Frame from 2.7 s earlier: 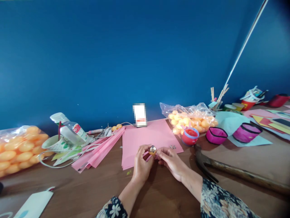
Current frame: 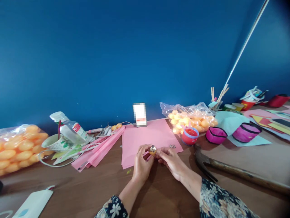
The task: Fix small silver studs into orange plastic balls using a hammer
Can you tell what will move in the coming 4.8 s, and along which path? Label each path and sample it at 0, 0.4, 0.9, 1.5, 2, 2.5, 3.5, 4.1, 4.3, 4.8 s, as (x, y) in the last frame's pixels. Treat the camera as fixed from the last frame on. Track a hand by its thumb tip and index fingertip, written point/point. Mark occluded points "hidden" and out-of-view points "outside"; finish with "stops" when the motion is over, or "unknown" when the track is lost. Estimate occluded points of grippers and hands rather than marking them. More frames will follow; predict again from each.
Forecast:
right hand: (158, 150)/(157, 154) (158, 150)/(157, 154) (158, 150)/(158, 154) (158, 151)/(157, 154) (158, 151)/(158, 154) (158, 151)/(159, 154) (157, 152)/(155, 149) (155, 157)/(154, 146) stops

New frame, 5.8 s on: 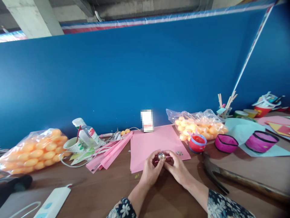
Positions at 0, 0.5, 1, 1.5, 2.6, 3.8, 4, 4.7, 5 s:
claw hammer with wooden handle: (243, 181) (243, 181) (243, 181) (243, 181) (250, 185) (227, 212) (211, 213) (193, 205) (194, 202)
left hand: (164, 159)/(163, 151) (154, 152)/(158, 152) (153, 151)/(159, 154) (153, 150)/(159, 154) (154, 151)/(159, 153) (163, 160)/(159, 149) (164, 161)/(160, 150) stops
right hand: (162, 160)/(162, 153) (165, 159)/(162, 153) (165, 162)/(161, 159) (166, 163)/(161, 160) (232, 173)/(226, 161) (208, 183)/(199, 174) (193, 183)/(187, 185) (177, 171)/(174, 173) (177, 169)/(175, 170)

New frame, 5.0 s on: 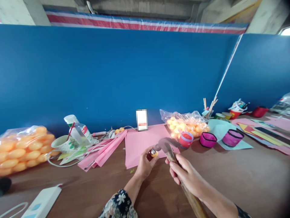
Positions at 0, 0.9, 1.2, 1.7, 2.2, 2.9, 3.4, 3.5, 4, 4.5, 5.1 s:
claw hammer with wooden handle: (184, 183) (186, 183) (185, 183) (184, 182) (184, 182) (202, 184) (237, 183) (239, 183) (243, 181) (235, 175) (235, 175)
right hand: (170, 160)/(168, 162) (172, 163)/(169, 164) (172, 162)/(168, 164) (172, 162)/(168, 165) (172, 162)/(168, 164) (190, 172)/(183, 164) (219, 175)/(212, 164) (220, 173)/(213, 163) (217, 168)/(211, 160) (205, 154)/(198, 145) (166, 139)/(164, 138)

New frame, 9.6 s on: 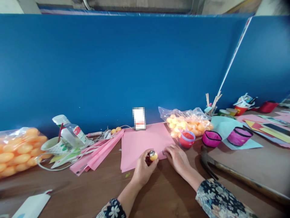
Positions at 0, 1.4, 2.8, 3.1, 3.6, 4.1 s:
left hand: (157, 159)/(154, 150) (154, 156)/(151, 146) (151, 151)/(152, 150) (153, 154)/(151, 151) (153, 154)/(150, 149) (153, 154)/(150, 146)

